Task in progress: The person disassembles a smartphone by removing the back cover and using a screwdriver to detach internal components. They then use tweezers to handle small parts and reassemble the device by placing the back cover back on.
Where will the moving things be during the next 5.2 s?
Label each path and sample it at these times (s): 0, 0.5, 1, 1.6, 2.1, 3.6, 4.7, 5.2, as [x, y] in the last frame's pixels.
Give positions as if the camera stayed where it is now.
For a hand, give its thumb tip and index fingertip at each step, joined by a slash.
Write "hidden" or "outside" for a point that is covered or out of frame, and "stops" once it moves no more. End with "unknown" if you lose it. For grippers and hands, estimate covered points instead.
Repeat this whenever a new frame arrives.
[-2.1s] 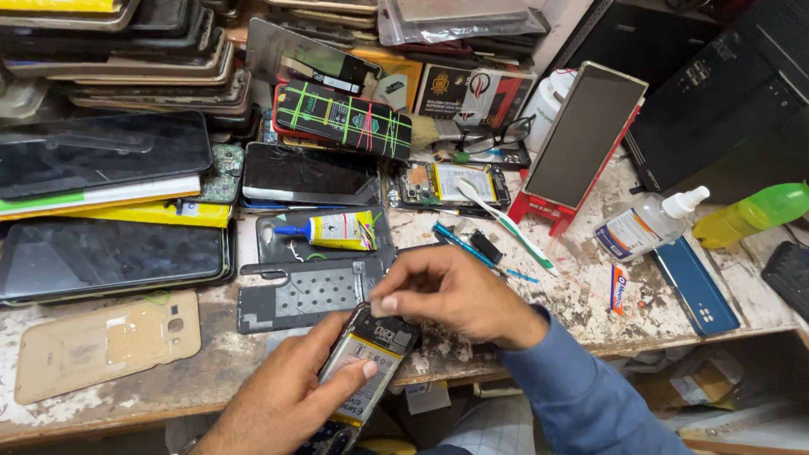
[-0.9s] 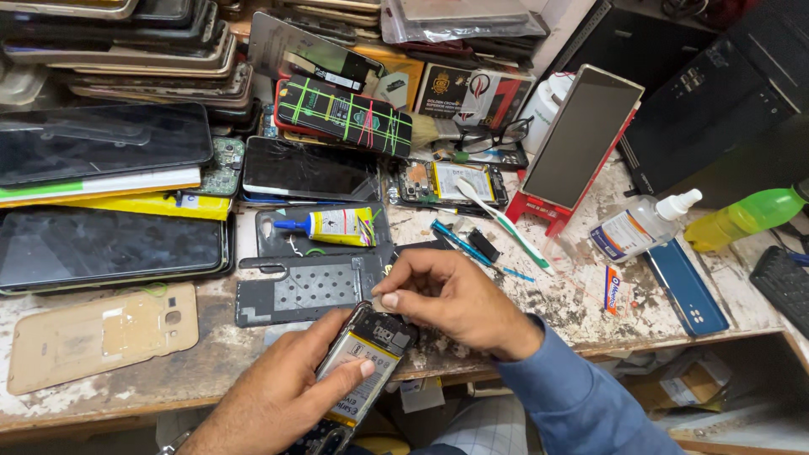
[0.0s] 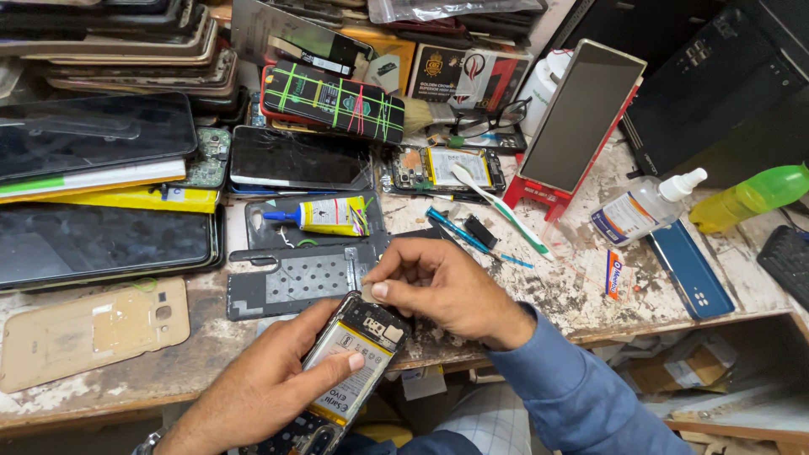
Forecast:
opened smartphone with exposed battery: [339, 375] [321, 350] [301, 335] [313, 335] [310, 336] [306, 339] [299, 346] [322, 356]
silver precision screwdriver: hidden [420, 274] [420, 274] [447, 252] [344, 265] [298, 271] [394, 262] [384, 286]
thin flat metal pry tool: [373, 293] [489, 257] hidden hidden [524, 265] stops
small black loudspeaker module: [377, 325] [344, 290] [310, 261] [328, 261] [327, 261] [320, 264] [306, 265] [335, 276]
left hand: [359, 362]/[369, 315] [330, 334]/[322, 273] [307, 304]/[298, 258] [321, 298]/[305, 248] [324, 300]/[307, 237] [321, 304]/[305, 242] [297, 303]/[304, 278] [325, 312]/[341, 291]
right hand: [376, 289]/[369, 288] [474, 236]/[477, 229] [454, 262]/[460, 246] [429, 266]/[432, 232] [358, 280]/[374, 250] [338, 270]/[330, 236] [393, 268]/[396, 245] [387, 293]/[392, 271]

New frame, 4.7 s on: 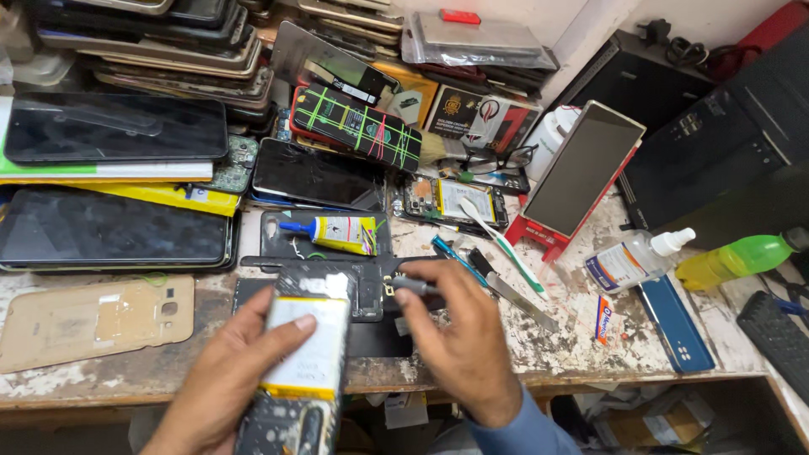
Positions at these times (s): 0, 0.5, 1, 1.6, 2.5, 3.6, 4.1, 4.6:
opened smartphone with exposed battery: [301, 363] [323, 374] [322, 369] [325, 367] [330, 377] [339, 390] stops
silver precision screwdriver: [415, 287] [404, 308] [436, 298] [427, 309] [426, 324] stops
thin flat metal pry tool: [522, 302] [522, 302] [522, 302] [522, 302] [502, 300] [376, 313] [375, 313] [409, 327]
small black loudspeaker module: [316, 284] [343, 297] [336, 295] [346, 298] [357, 315] [379, 340] [375, 340] [371, 333]
left hand: [305, 320]/[312, 297] [331, 331]/[346, 313] [332, 334]/[326, 291] [337, 336]/[332, 289] [345, 351]/[347, 299] [358, 375]/[363, 311] [352, 373]/[351, 315] [351, 369]/[348, 309]
right hand: [402, 294]/[406, 273] [392, 318]/[399, 297] [427, 304]/[440, 300] [411, 317]/[419, 307] [485, 288]/[486, 280] [381, 310]/[377, 311] [380, 309]/[376, 306] [411, 319]/[409, 312]

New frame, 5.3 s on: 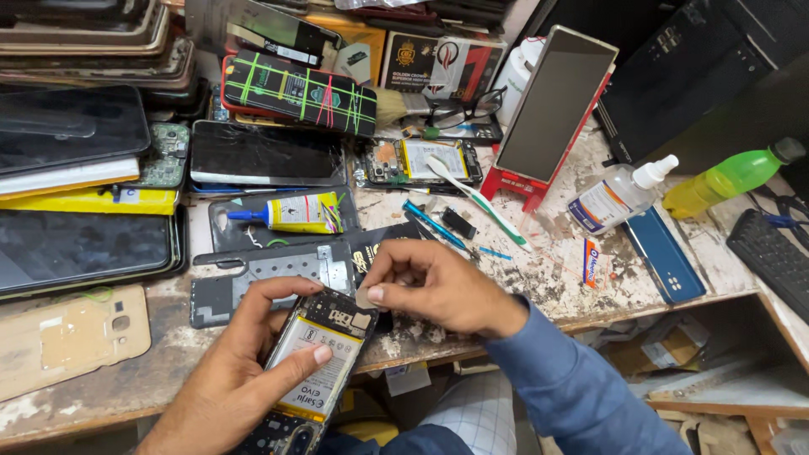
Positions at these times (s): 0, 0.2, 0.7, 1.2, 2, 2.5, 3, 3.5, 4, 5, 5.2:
opened smartphone with exposed battery: [306, 377] [307, 377] [293, 363] [304, 363] [257, 360] [231, 361] stops
silver precision screwdriver: [376, 302] [376, 302] [376, 302] [367, 278] [362, 292] [388, 289] [288, 275] [287, 276] [267, 284] [266, 273] [266, 273]
thin flat metal pry tool: [368, 298] [365, 298] [469, 283] [482, 297] stops
small black loudspeaker module: [344, 316] [342, 315] [313, 298] [325, 288] [277, 283] [250, 276] [257, 278] stops
left hand: [322, 356]/[316, 292] [321, 356]/[314, 291] [294, 327]/[277, 272] [296, 312]/[285, 267] [251, 311]/[235, 266] [223, 299]/[217, 258] [238, 292]/[220, 258] [239, 293]/[221, 263] [244, 294]/[221, 260] stops
right hand: [369, 294]/[369, 294] [370, 289]/[366, 290] [445, 278]/[449, 272] [366, 328]/[370, 292] [377, 300]/[374, 280] [409, 296]/[402, 267] [335, 282]/[342, 258] [332, 284]/[335, 262] [299, 286]/[311, 266] [303, 282]/[292, 242] [301, 282]/[291, 249]

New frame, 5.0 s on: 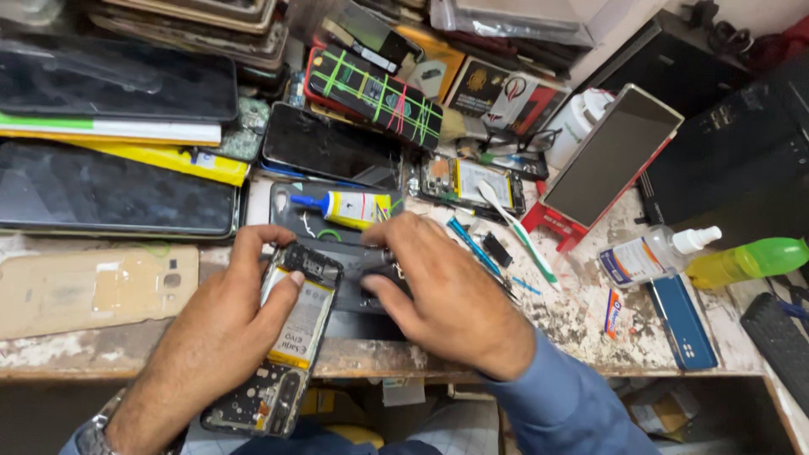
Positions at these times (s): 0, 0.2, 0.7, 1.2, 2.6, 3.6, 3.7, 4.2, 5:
silver precision screwdriver: [386, 268] [385, 268] [384, 269] [397, 300] [400, 297] [453, 266] [445, 266] hidden hidden
right hand: [373, 281]/[371, 242] [372, 280]/[370, 247] [405, 292]/[394, 271] [412, 324]/[396, 298] [396, 311]/[388, 281] [443, 271]/[450, 251] [437, 274]/[444, 251] [307, 297]/[322, 253] [316, 296]/[324, 259]

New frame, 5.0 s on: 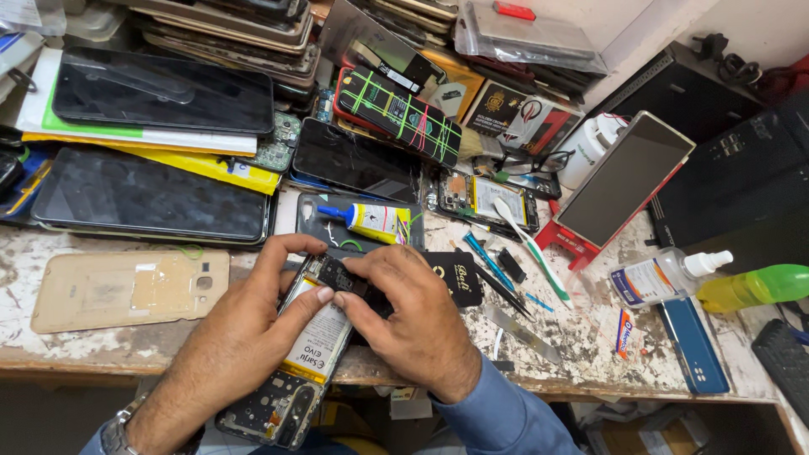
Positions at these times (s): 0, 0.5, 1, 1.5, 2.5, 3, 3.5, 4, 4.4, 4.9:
opened smartphone with exposed battery: [301, 350] [303, 347] [396, 309] [350, 279] [334, 261] [336, 262] [333, 263] [331, 261] [335, 264] [311, 258]
small black loudspeaker module: [343, 277] [334, 276] [317, 315] [334, 362] [325, 348] [324, 349] [321, 351] [321, 352] [325, 353] [417, 277]
left hand: [329, 288]/[319, 243] [307, 290]/[304, 247] [294, 293]/[334, 281] [289, 247]/[386, 266] [271, 239]/[366, 254] [273, 239]/[366, 259] [269, 237]/[365, 260] [268, 239]/[363, 258] [273, 240]/[367, 267] [236, 238]/[347, 243]
right hand: [342, 301]/[350, 266] [371, 314]/[401, 238] [455, 299]/[461, 260] [394, 301]/[402, 276] [332, 346]/[342, 340] [335, 345]/[341, 337] [335, 353]/[347, 343] [338, 359]/[347, 347] [343, 357]/[353, 349] [431, 280]/[438, 274]

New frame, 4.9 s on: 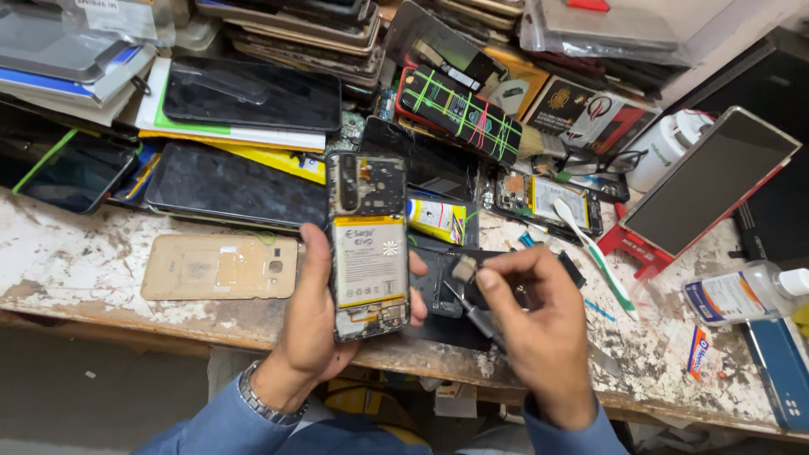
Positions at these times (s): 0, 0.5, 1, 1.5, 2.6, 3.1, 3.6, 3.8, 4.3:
opened smartphone with exposed battery: [369, 246] [343, 241] [343, 240] [382, 265] [399, 263] [392, 264] [395, 265] [390, 265] [365, 259]
small black loudspeaker module: [471, 272] [455, 261] [457, 260] [458, 240] [464, 251] [458, 248] [457, 248] [448, 249] [451, 277]
left hand: [303, 224]/[404, 234] [255, 227]/[383, 212] [257, 223]/[386, 210] [298, 240]/[435, 252] [348, 249]/[437, 255] [340, 253]/[421, 245] [341, 246]/[428, 243] [334, 246]/[419, 232] [289, 246]/[405, 232]
right hand: [486, 276]/[493, 270] [466, 267]/[473, 262] [465, 270]/[470, 263] [455, 261]/[482, 236] [485, 245]/[492, 236] [532, 217]/[539, 216] [478, 249]/[478, 218] [469, 240]/[467, 222] [465, 296]/[471, 282]

